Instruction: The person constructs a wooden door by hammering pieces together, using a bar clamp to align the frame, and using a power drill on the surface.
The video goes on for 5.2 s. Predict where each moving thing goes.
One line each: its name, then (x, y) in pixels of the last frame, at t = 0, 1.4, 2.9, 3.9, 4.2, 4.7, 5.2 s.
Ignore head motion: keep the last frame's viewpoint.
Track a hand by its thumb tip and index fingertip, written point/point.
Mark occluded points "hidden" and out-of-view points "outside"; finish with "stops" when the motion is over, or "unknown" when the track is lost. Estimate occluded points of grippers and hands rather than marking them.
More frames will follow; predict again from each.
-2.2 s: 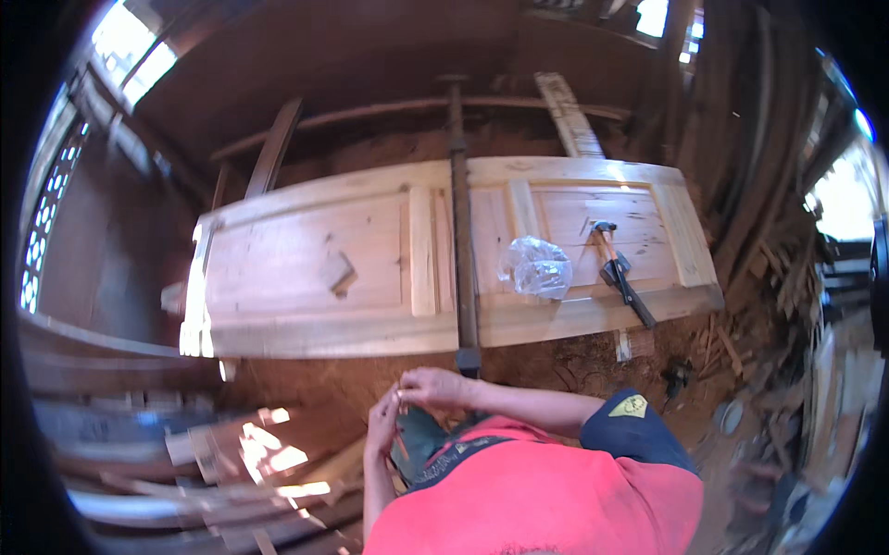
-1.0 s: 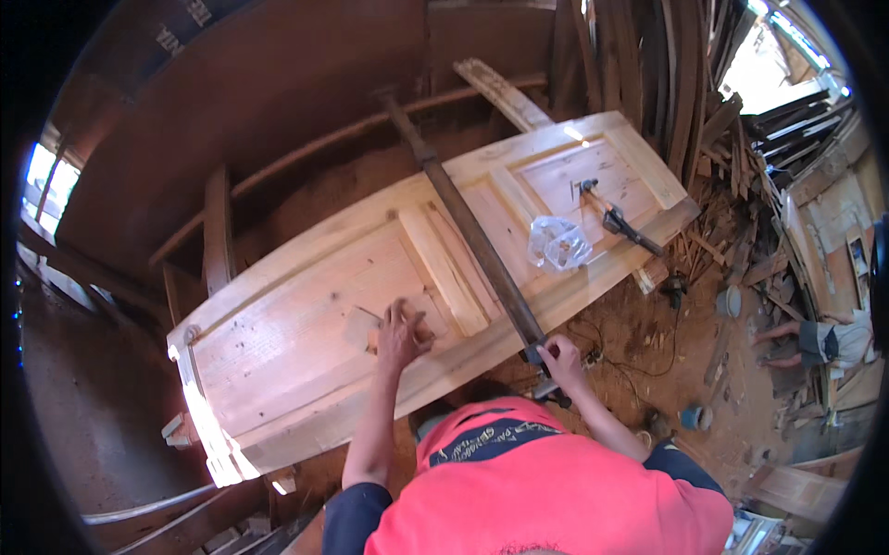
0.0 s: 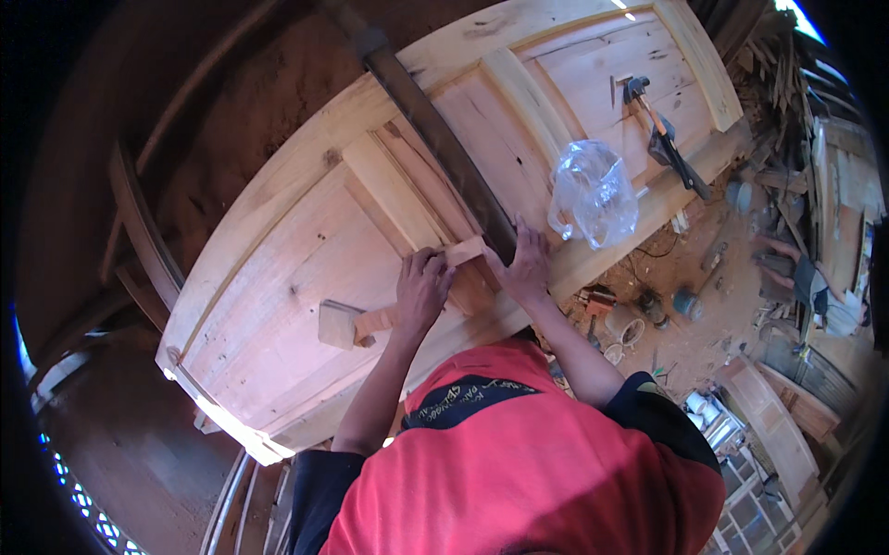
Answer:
long metal bar clamp: (447, 153) (405, 93) (456, 155) (561, 309) (593, 311) stops
small reddish wooden block: (463, 251) (357, 82) hidden hidden hidden hidden hidden
small reddish wooden block: (376, 321) (376, 321) (376, 321) (439, 303) (540, 340) (509, 348) (498, 324)
left hand: (454, 274)/(446, 253) (365, 80)/(364, 81) (360, 186)/(343, 177) (427, 318)/(428, 306) (524, 349)/(527, 325) (506, 322)/(520, 297) (524, 314)/(539, 278)
right hand: (492, 245)/(517, 216) (464, 203)/(486, 171) (520, 284)/(542, 249) (580, 315)/(593, 299) (537, 372)/(529, 359) (501, 356)/(497, 355) (506, 314)/(508, 302)

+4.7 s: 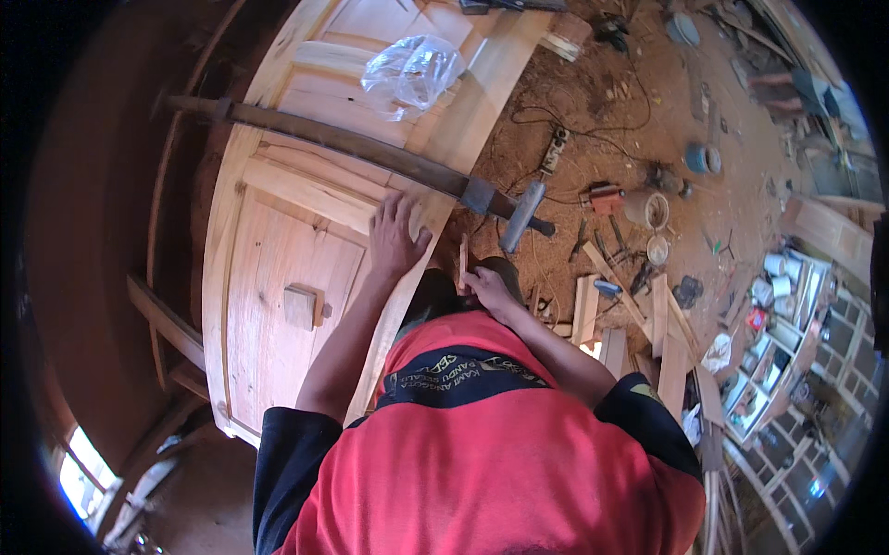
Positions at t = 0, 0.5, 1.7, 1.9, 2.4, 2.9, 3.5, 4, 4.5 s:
long metal bar clamp: (364, 148) (364, 148) (364, 148) (364, 148) (344, 141) (344, 144) (347, 147) (350, 156) (350, 156)
small reddish wooden block: (463, 262) (447, 248) (477, 108) (472, 96) (472, 96) (472, 96) (472, 96) (467, 97) (469, 264)
left hand: (424, 232)/(418, 201) (445, 218)/(430, 176) (449, 217)/(425, 181) (443, 222)/(419, 186) (451, 217)/(427, 181) stops
right hand: (461, 274)/(462, 277) (448, 233)/(448, 223) (482, 134)/(504, 120) (498, 125)/(517, 111) (565, 188)/(535, 191) (560, 229)/(538, 225) (596, 198)/(573, 189) (486, 114)/(494, 104) (480, 270)/(473, 251)

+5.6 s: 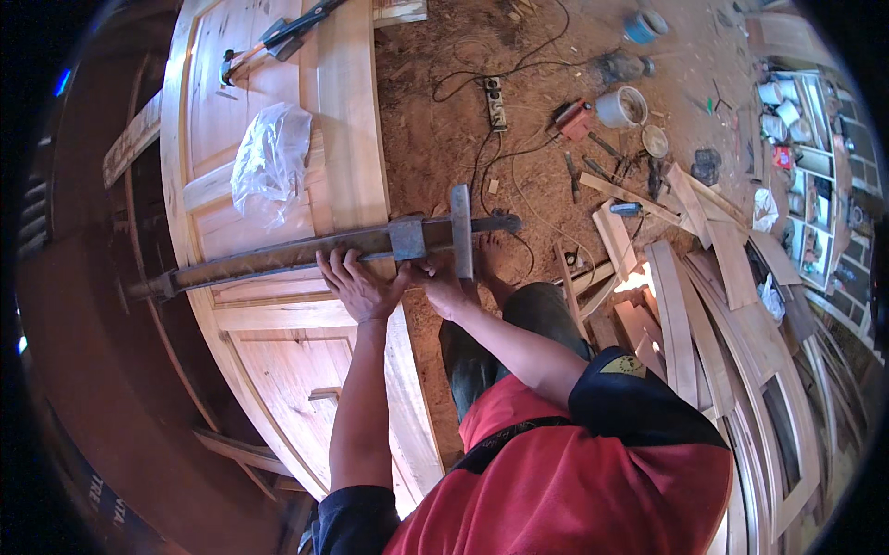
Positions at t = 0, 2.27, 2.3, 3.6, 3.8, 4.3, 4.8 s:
right hand: (405, 271)/(407, 262) (496, 223)/(503, 204) (496, 223)/(502, 204) (518, 267)/(506, 256) (543, 188)/(535, 154) (520, 268)/(507, 267) (526, 185)/(519, 169)

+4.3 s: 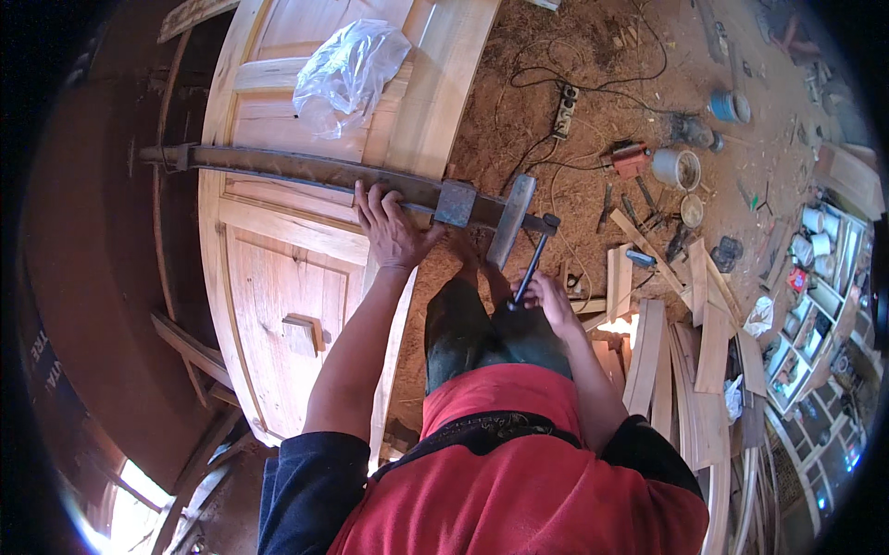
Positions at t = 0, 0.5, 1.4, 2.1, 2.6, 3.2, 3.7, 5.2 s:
long metal bar clamp: (333, 175) (333, 175) (325, 170) (328, 174) (336, 171) (354, 174) (379, 163) (335, 159)
left hand: (440, 223)/(393, 194) (439, 222)/(395, 193) (439, 226)/(396, 196) (433, 230)/(378, 196) (407, 290)/(373, 261) (411, 289)/(375, 263) (412, 288)/(373, 260) (414, 281)/(387, 252)
right hand: (537, 274)/(523, 268) (583, 203)/(581, 185) (539, 272)/(519, 288) (538, 298)/(551, 280) (558, 275)/(551, 267) (574, 124)/(564, 129) (545, 198)/(538, 199) (549, 262)/(530, 299)

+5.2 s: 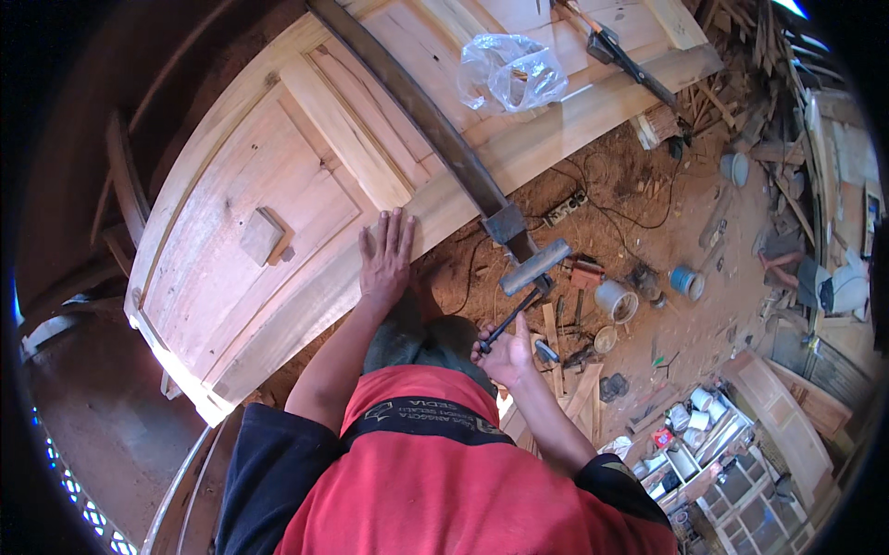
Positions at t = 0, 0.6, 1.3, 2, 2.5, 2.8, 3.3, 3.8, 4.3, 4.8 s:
long metal bar clamp: (421, 114) (418, 110) (405, 93) (412, 105) (411, 107) (409, 100) (416, 105) stops
left hand: (405, 258)/(409, 219) (404, 256)/(412, 216) (431, 260)/(432, 198) (436, 233)/(438, 185) (436, 231)/(438, 188) (435, 230)/(442, 182) (356, 215)/(333, 184) (350, 277)/(325, 261) (387, 235)/(376, 209) (555, 245)/(555, 220)
right hand: (524, 312)/(494, 331) (528, 322)/(510, 328) (500, 323)/(508, 329) (520, 315)/(511, 326) (573, 298)/(555, 300) (604, 269)/(587, 266) (671, 324)/(653, 310) (625, 195)/(622, 192) (542, 268)/(543, 264) (506, 387)/(502, 386)

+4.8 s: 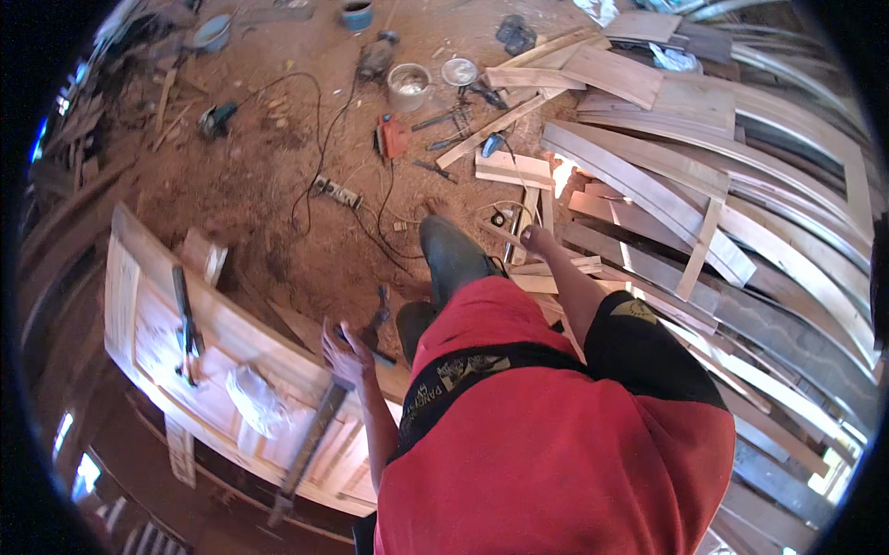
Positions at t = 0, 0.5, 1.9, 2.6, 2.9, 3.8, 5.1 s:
blue corded power drill: (493, 144) (493, 144) (521, 207) (393, 467) (381, 469) (366, 487) (369, 489)
left hand: (341, 327)/(325, 321) (339, 360)/(327, 360) (356, 309)/(324, 318) (394, 483)/(388, 476) (353, 485)/(353, 465) (332, 495)/(334, 475) (344, 499)/(344, 478)
right hand: (521, 234)/(523, 234) (497, 164)/(499, 160) (551, 208)/(553, 216) (445, 446)/(431, 416) (408, 467)/(399, 447) (385, 490)/(386, 479) (388, 486)/(392, 471)

